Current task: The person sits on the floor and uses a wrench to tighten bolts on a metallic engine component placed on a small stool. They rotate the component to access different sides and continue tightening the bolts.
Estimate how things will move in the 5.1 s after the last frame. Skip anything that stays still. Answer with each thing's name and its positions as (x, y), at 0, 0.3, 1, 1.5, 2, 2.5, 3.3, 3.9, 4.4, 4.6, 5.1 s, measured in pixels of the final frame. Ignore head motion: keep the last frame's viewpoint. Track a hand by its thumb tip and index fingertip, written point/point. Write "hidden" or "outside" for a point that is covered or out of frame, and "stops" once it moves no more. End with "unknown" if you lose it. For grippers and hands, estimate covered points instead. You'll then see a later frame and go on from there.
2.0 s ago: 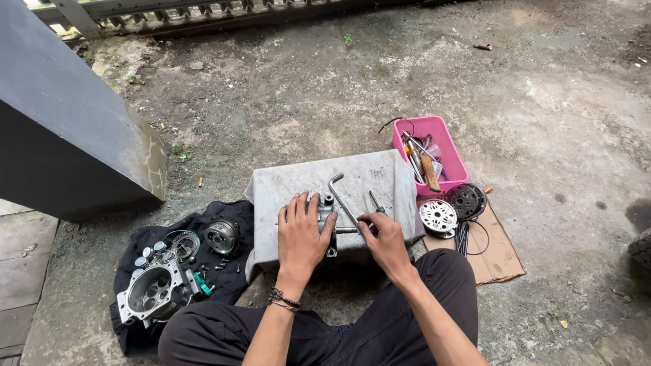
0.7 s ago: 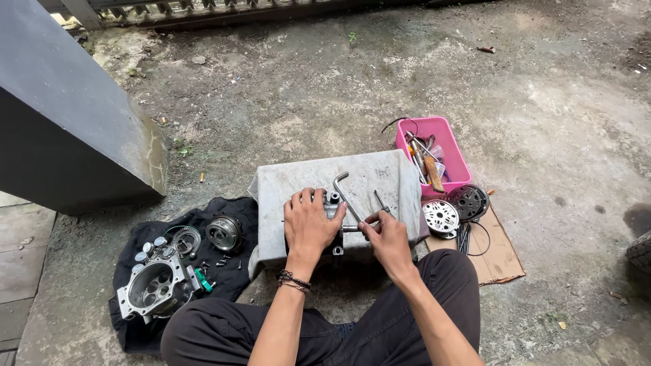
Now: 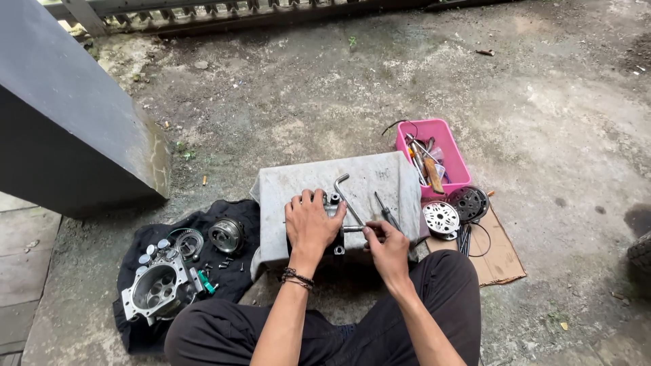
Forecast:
left hand: (344, 204)/(323, 199) (343, 203)/(321, 198) (341, 200)/(321, 198) (340, 199)/(321, 195) (340, 199)/(320, 196) (340, 199)/(320, 196) (341, 199)/(322, 196) (335, 198)/(321, 197) (327, 198)/(321, 195) stops
right hand: (367, 231)/(366, 226) (364, 225)/(366, 223) (367, 217)/(368, 217) (363, 219)/(364, 219) (368, 216)/(369, 216) (361, 220)/(364, 220) (362, 218)/(365, 217) (360, 222)/(362, 221) (362, 218)/(364, 217) stops

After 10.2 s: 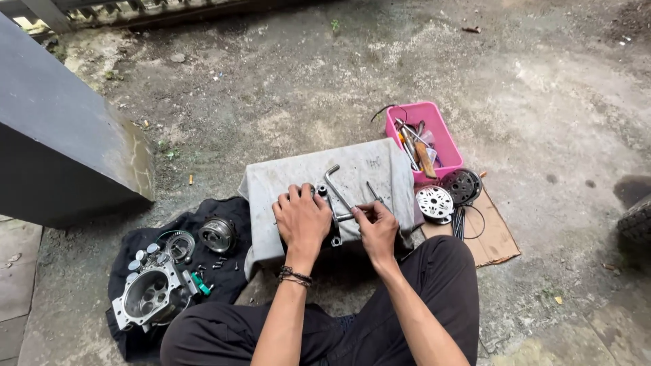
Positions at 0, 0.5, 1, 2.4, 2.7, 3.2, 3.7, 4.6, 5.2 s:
right hand: (355, 211)/(357, 209) (355, 212)/(359, 211) (358, 210)/(361, 209) (357, 209)/(359, 207) (364, 208)/(366, 207) (359, 212)/(361, 210) (357, 213)/(359, 212) (358, 243)/(352, 217) (354, 255)/(354, 232)

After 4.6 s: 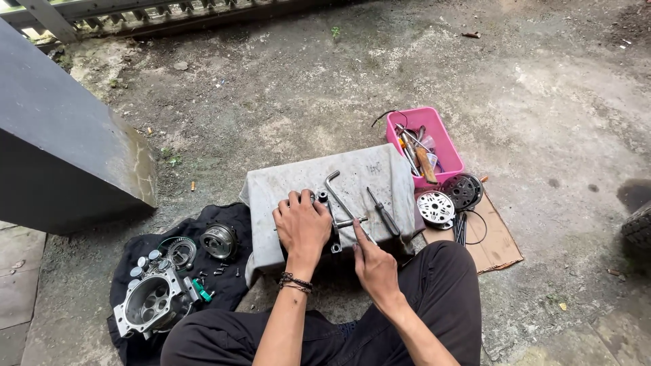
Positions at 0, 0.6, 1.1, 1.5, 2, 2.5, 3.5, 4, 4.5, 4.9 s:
right hand: (358, 247)/(352, 221) (355, 259)/(354, 236) (354, 218)/(355, 218) (353, 222)/(354, 222) (355, 219)/(355, 219) (354, 215)/(356, 213) stops

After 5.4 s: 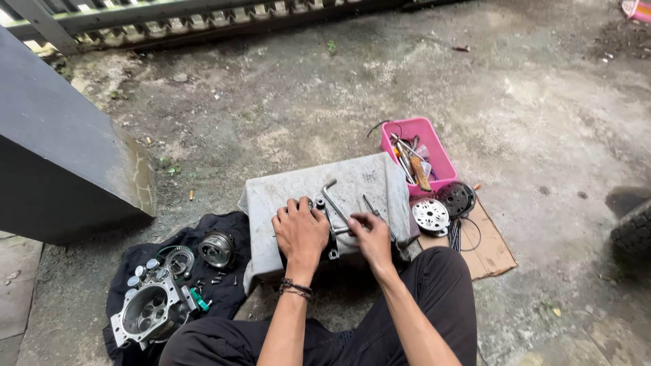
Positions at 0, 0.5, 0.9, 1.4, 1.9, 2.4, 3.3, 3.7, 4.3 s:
right hand: (349, 222)/(352, 216) (350, 228)/(353, 220) (349, 225)/(353, 218) (350, 224)/(352, 219) (346, 220)/(349, 215) (348, 226)/(351, 221) (348, 226)/(347, 221) (348, 237)/(349, 217) (355, 237)/(347, 223)

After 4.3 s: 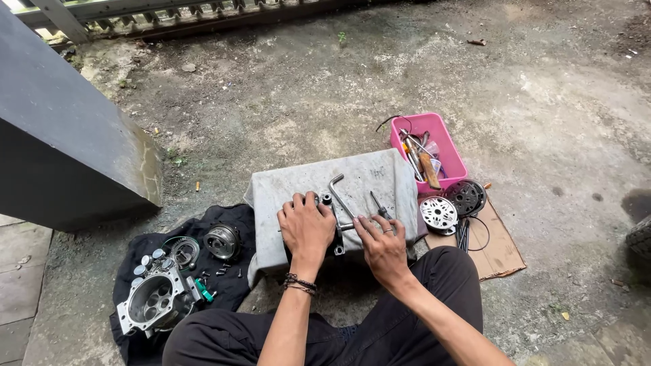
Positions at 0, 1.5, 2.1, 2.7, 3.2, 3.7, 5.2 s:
right hand: (361, 234)/(353, 219) (352, 251)/(354, 217) (354, 248)/(355, 212) (353, 246)/(357, 212) (351, 257)/(358, 219) (357, 261)/(354, 220) (394, 206)/(390, 196)

